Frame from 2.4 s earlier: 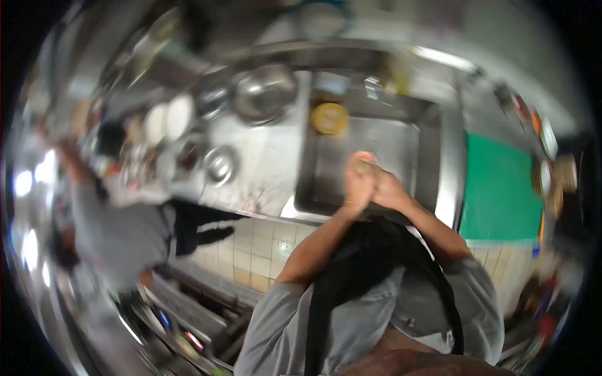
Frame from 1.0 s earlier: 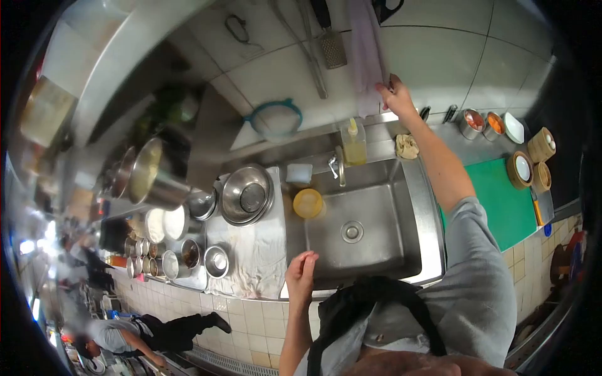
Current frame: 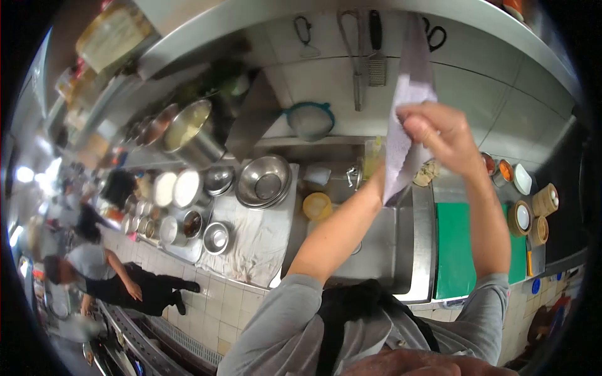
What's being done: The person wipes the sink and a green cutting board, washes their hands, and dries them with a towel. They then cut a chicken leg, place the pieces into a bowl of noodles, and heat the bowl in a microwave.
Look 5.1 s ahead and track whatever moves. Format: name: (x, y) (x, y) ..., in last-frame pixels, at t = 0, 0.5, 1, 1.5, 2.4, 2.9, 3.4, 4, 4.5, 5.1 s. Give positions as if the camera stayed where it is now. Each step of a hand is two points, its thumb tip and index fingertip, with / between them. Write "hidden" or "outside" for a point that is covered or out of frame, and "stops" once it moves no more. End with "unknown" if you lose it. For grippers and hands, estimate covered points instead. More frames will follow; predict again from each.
lavender towel: (408, 118) (394, 112) (413, 104) stops
left hand: (421, 132)/(438, 123) (380, 117)/(395, 105) (434, 146)/(413, 119) (365, 190)/(350, 163) (305, 278)/(310, 273) (302, 295)/(311, 293) (323, 294)/(323, 279) (368, 325)/(365, 311) (417, 296)/(418, 286) (508, 278)/(512, 259)
right hand: (412, 125)/(406, 118) (427, 132)/(398, 112) (407, 149)/(406, 129) (370, 215)/(368, 200) (356, 258)/(354, 252) (381, 283)/(381, 278) (401, 299)/(400, 293) (451, 307)/(445, 305) (481, 311)/(481, 307) (531, 266)/(535, 259)

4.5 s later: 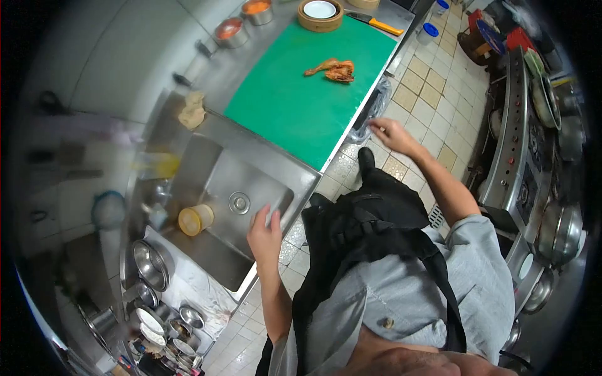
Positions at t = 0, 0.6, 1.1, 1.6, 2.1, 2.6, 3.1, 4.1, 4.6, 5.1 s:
roasted chicken leg: (335, 70) (335, 70) (323, 61) (309, 88) (316, 89) (319, 79) (323, 102) (308, 98) (309, 93) (320, 85)
chef's knife with yellow handle: (370, 21) (366, 17) (366, 21) (392, 25) (333, 45) (342, 83) (334, 82) (386, 54) (375, 53) (347, 64)
left hand: (275, 214)/(267, 205) (362, 69)/(340, 53) (350, 62)/(338, 52) (304, 88)/(293, 95) (328, 91)/(297, 92) (324, 72)/(311, 70) (322, 82)/(318, 81) (344, 72)/(344, 71) (342, 85)/(324, 91) (318, 98)/(293, 89)
right hand: (373, 129)/(369, 125) (388, 27)/(384, 19) (391, 29)/(382, 18) (415, 48)/(410, 43) (376, 61)/(366, 47) (373, 85)/(369, 83) (373, 94)/(369, 86) (413, 82)/(407, 75) (405, 74)/(400, 72) (384, 73)/(378, 67)

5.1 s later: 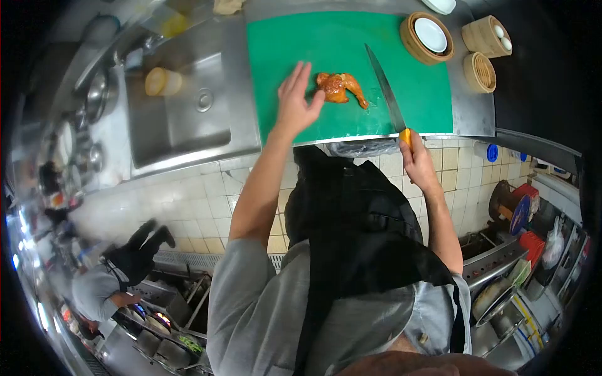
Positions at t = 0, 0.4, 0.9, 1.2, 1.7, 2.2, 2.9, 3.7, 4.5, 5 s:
roasted chicken leg: (339, 87) (336, 86) (340, 86) (335, 85) (339, 86) (341, 89) (346, 86) (330, 86) (322, 84) (318, 85)
chef's knife with yellow handle: (388, 97) (356, 98) (351, 90) (352, 86) (350, 95) (353, 98) (382, 89) (380, 91) (335, 89) (332, 92)
left hand: (323, 95)/(311, 66) (334, 89)/(317, 67) (334, 85)/(321, 67) (329, 89)/(322, 72) (333, 89)/(326, 75) (338, 100)/(324, 75) (345, 96)/(341, 83) (326, 102)/(318, 87) (321, 92)/(314, 79) (318, 38)/(311, 19)
right hand: (403, 144)/(407, 132) (380, 149)/(384, 133) (373, 140)/(379, 130) (374, 139)/(379, 127) (372, 141)/(378, 131) (372, 148)/(379, 139) (384, 143)/(389, 132) (396, 140)/(399, 130) (355, 130)/(364, 127) (345, 121)/(355, 118)

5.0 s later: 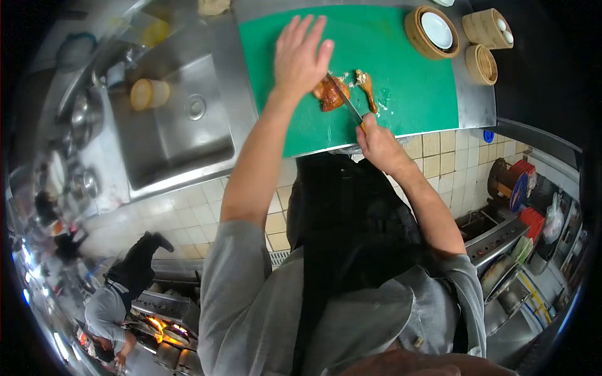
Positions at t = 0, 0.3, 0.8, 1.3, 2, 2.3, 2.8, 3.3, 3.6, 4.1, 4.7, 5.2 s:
chef's knife with yellow handle: (344, 99) (347, 102) (345, 101) (344, 97) (336, 100) (332, 91) (334, 90) (325, 88) (322, 88) (322, 88) (331, 100) (327, 97)
left hand: (329, 42)/(321, 19) (332, 51)/(332, 33) (335, 45)/(326, 23) (335, 48)/(328, 24) (326, 51)/(318, 27) (318, 44)/(308, 20) (315, 46)/(301, 24) (323, 109)/(309, 89) (321, 107)/(307, 89) (320, 108)/(308, 91) (312, 60)/(307, 37) (296, 41)/(288, 22)
right hand: (360, 130)/(370, 125) (359, 131)/(366, 127) (354, 124)/(364, 122) (355, 120)/(361, 118) (352, 121)/(353, 118) (358, 118)/(358, 115) (348, 114)/(357, 112) (352, 127)/(359, 125) (343, 123)/(351, 121) (341, 124)/(347, 122) (345, 128)/(346, 125) (348, 126)/(354, 122)

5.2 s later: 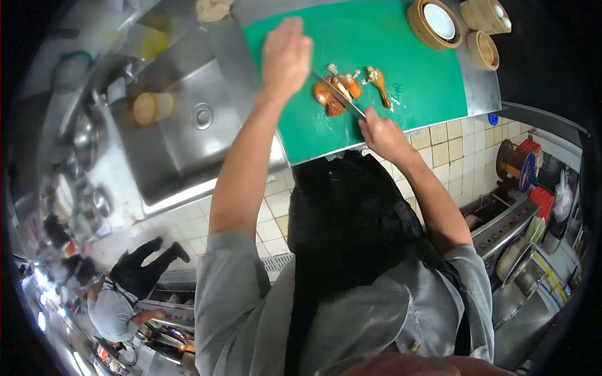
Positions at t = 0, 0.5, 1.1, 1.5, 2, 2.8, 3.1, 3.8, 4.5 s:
roasted chicken leg: (338, 93) (338, 93) (338, 93) (338, 93) (342, 91) (292, 216) (216, 284) (138, 292) (128, 319)
chef's knife with yellow handle: (339, 96) (391, 59) (394, 61) (397, 62) (397, 62) (397, 62) (397, 62) hidden hidden
left hand: (309, 42)/(297, 22) (329, 70)/(337, 66) (375, 168)/(374, 168) (365, 169)/(365, 162) (347, 113)/(328, 74) (311, 238)/(274, 228) (225, 300)/(201, 296) (140, 307)/(133, 304) (130, 331)/(128, 323)
right hand: (365, 123)/(370, 120) (416, 97)/(422, 84) (428, 111)/(428, 100) (408, 104)/(409, 89) (359, 105)/(347, 72) (308, 226)/(273, 219) (227, 294)/(203, 288) (132, 295)/(134, 293) (121, 321)/(126, 322)

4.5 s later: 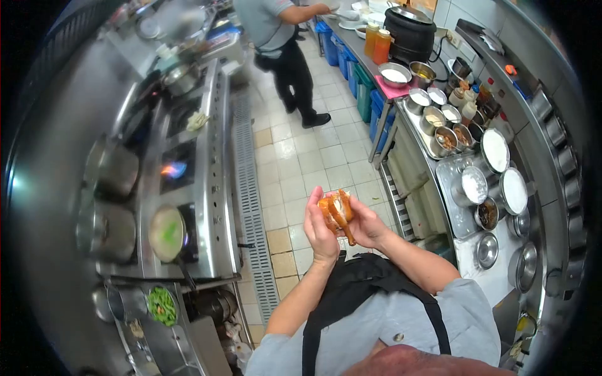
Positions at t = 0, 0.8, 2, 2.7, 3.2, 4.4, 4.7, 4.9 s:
roasted chicken leg: (337, 211) (331, 81) (339, 29) (331, 18) (327, 19) (323, 20) stops
left hand: (309, 206)/(317, 190) (317, 61)/(323, 63) (330, 15)/(334, 18) (328, 7)/(331, 10) (322, 7)/(326, 10) stops
right hand: (351, 196)/(329, 195) (340, 66)/(328, 67) (343, 19)/(336, 20) (339, 11)/(332, 11) (334, 11)/(330, 12) (329, 13)/(327, 13) stops

